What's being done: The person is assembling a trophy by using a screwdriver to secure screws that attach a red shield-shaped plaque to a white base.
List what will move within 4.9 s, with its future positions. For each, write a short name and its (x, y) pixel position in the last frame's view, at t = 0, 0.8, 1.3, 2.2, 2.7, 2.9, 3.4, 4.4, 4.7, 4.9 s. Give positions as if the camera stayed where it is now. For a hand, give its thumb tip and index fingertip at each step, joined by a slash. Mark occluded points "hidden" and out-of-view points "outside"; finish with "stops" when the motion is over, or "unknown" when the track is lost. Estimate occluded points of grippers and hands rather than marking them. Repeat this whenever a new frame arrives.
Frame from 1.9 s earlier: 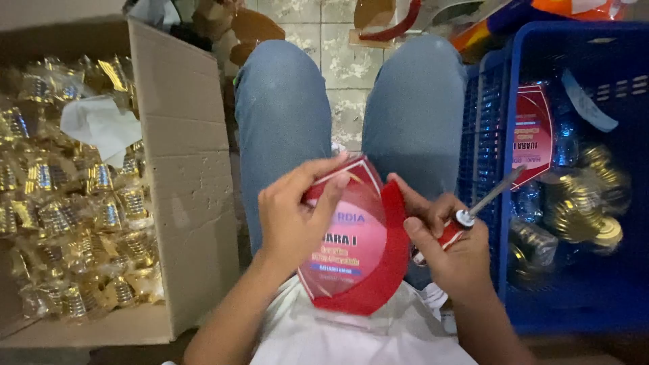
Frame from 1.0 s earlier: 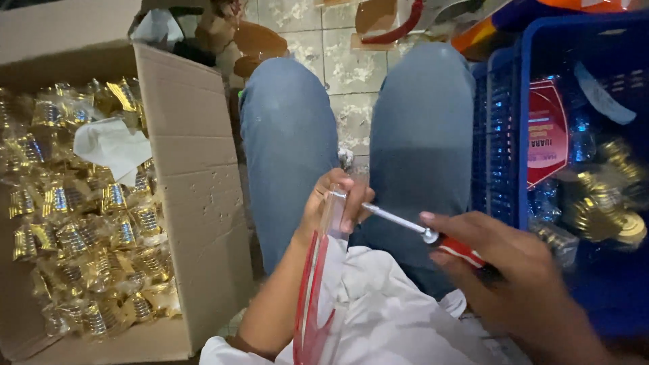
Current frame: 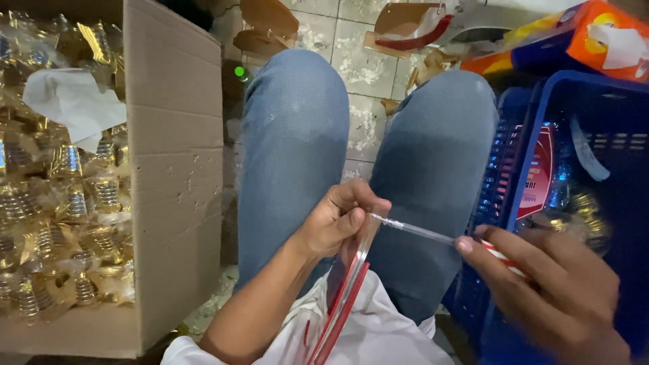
red and white handled screwdriver: (461, 243) (508, 246) (552, 235) (519, 231) (527, 223) (540, 219) (529, 228) (522, 225) (501, 234) (505, 218)
left hand: (361, 219)/(380, 209) (389, 230)/(410, 223) (379, 222)/(403, 205) (374, 217)/(405, 203) (369, 216)/(396, 199) (367, 216)/(398, 200) (368, 216)/(401, 201) (364, 214)/(391, 199) (364, 215)/(393, 198) (367, 214)/(384, 186)
right hand: (489, 266)/(466, 249) (520, 265)/(508, 233) (567, 268)/(565, 232) (517, 255)/(519, 227) (533, 252)/(549, 200) (544, 234)/(551, 202) (528, 255)/(542, 218) (519, 237)/(523, 216) (507, 270)/(506, 221) (506, 243)/(519, 205)

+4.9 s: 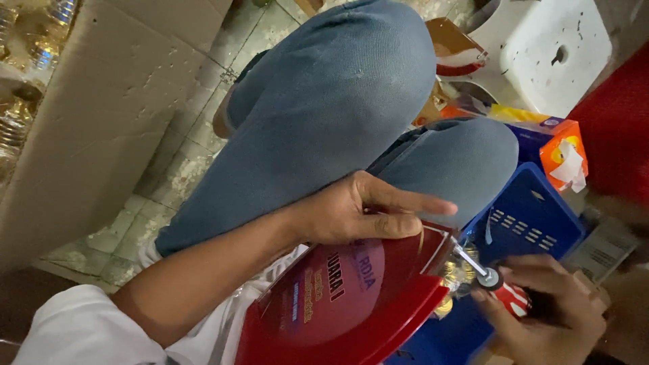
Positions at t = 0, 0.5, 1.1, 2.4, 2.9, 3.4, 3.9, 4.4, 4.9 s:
red and white handled screwdriver: (489, 278) (485, 292) (490, 278) (484, 282) (481, 285) (476, 296) (485, 281) (477, 290) (472, 298)
left hand: (415, 228)/(445, 209) (417, 233)/(443, 222) (416, 232)/(440, 224) stops
right hand: (477, 298)/(508, 274) (496, 308)/(480, 297) (488, 298)/(498, 279) (496, 314)/(493, 281) (473, 313)/(501, 289) (498, 299)/(468, 306) (484, 302)/(502, 277) (470, 316)/(503, 290) (480, 308)/(465, 298)

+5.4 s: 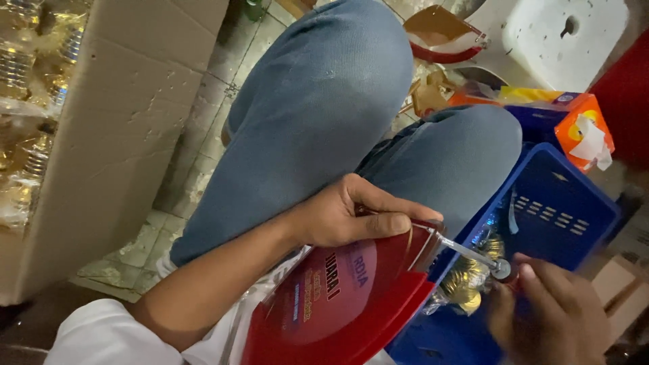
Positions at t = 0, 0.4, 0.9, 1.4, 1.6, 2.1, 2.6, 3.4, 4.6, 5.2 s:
red and white handled screwdriver: (500, 269) (478, 292) (474, 281) (480, 277) (473, 284) (466, 290) (461, 285) (451, 297) (428, 269) (423, 278)
left hand: (403, 227)/(428, 218) (400, 226)/(426, 214) (397, 222)/(422, 210) (401, 228)/(425, 216) (398, 223)/(420, 211) (396, 225)/(418, 215) (373, 217)/(396, 210) (363, 224)/(391, 215) (364, 220)/(394, 215) (362, 223)/(388, 215)
right hand: (496, 290)/(521, 269) (473, 326)/(490, 294) (491, 288)/(468, 291) (495, 291)/(506, 271) (478, 315)/(483, 273) (488, 306)/(473, 286) (460, 332)/(477, 294) (454, 342)/(465, 303) (435, 302)/(432, 282) (433, 297)/(416, 292)

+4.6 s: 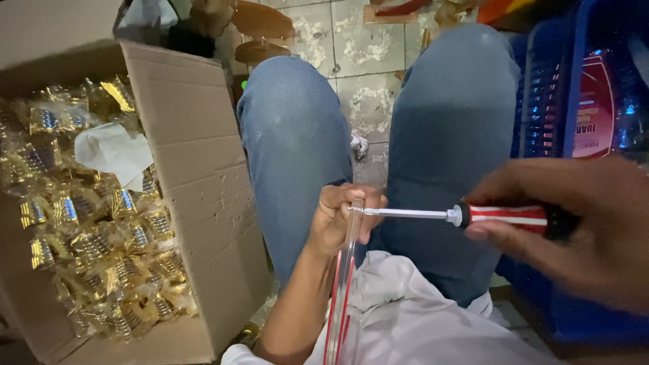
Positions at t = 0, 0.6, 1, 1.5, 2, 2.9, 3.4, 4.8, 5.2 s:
red shield-shaped acrylic trophy: (344, 284) (345, 284) (344, 286) (351, 284) (341, 286) (370, 271) (375, 276) (321, 256) (345, 210)
red and white handled screwdriver: (459, 215) (459, 227) (455, 221) (460, 209) (454, 226) (481, 217) (490, 218) hidden (374, 66)
left hand: (345, 212)/(359, 196) (350, 214)/(364, 196) (347, 210)/(362, 196) (354, 208)/(369, 191) (341, 213)/(356, 195) (377, 199)/(392, 187) (385, 197)/(402, 182) (302, 190)/(334, 172) (328, 159)/(348, 158)
right hand: (483, 244)/(471, 225) (475, 241)/(462, 242) (475, 249)/(434, 226) (490, 235)/(451, 206) (480, 251)/(457, 234) (507, 250)/(469, 215) (517, 232)/(487, 221) (394, 51)/(403, 48) (379, 75)/(379, 68)

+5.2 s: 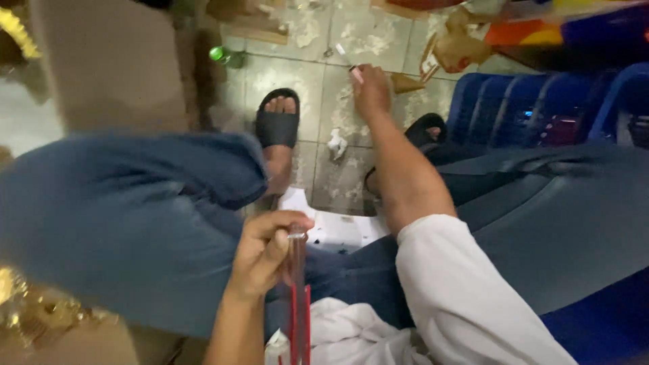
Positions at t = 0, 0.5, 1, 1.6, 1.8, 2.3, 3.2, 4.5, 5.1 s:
red shield-shaped acrylic trophy: (298, 304) (321, 287) (313, 311) outside outside outside outside outside outside
red and white handled screwdriver: (353, 70) (345, 92) stops
left hand: (283, 236)/(308, 225) (316, 210)/(333, 200) (309, 224)/(329, 206) (286, 291)/(310, 263) (276, 294)/(300, 263) (283, 293)/(306, 259) (303, 319)/(326, 281) outside/(394, 329) (249, 348)/(402, 312)
right hand: (356, 80)/(358, 71) (379, 92)/(381, 80) (390, 85)/(394, 87) (450, 190)/(438, 236) outside outside outside (439, 333)/(418, 317) (424, 317)/(409, 310)

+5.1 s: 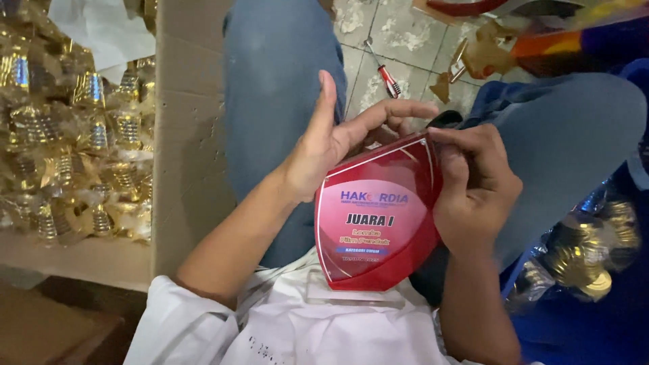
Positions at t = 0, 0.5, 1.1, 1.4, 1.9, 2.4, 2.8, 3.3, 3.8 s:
red shield-shaped acrylic trophy: (377, 216) (373, 219) (366, 215) (365, 209) (361, 214) (368, 216) (372, 213) (365, 205) (359, 201)
left hand: (318, 79)/(433, 113) (347, 86)/(439, 121) (341, 84)/(427, 120) (344, 89)/(426, 122) (339, 104)/(421, 125) (381, 134)/(431, 125) (386, 137)/(424, 123) (360, 131)/(412, 117) (286, 167)/(329, 137)
right hand: (445, 148)/(434, 136) (443, 148)/(431, 138) (439, 144)/(426, 133) (439, 140)/(424, 130) (430, 141)/(419, 133) (437, 143)/(427, 134) (450, 143)/(443, 131) (439, 163)/(432, 145) (432, 162)/(422, 148)

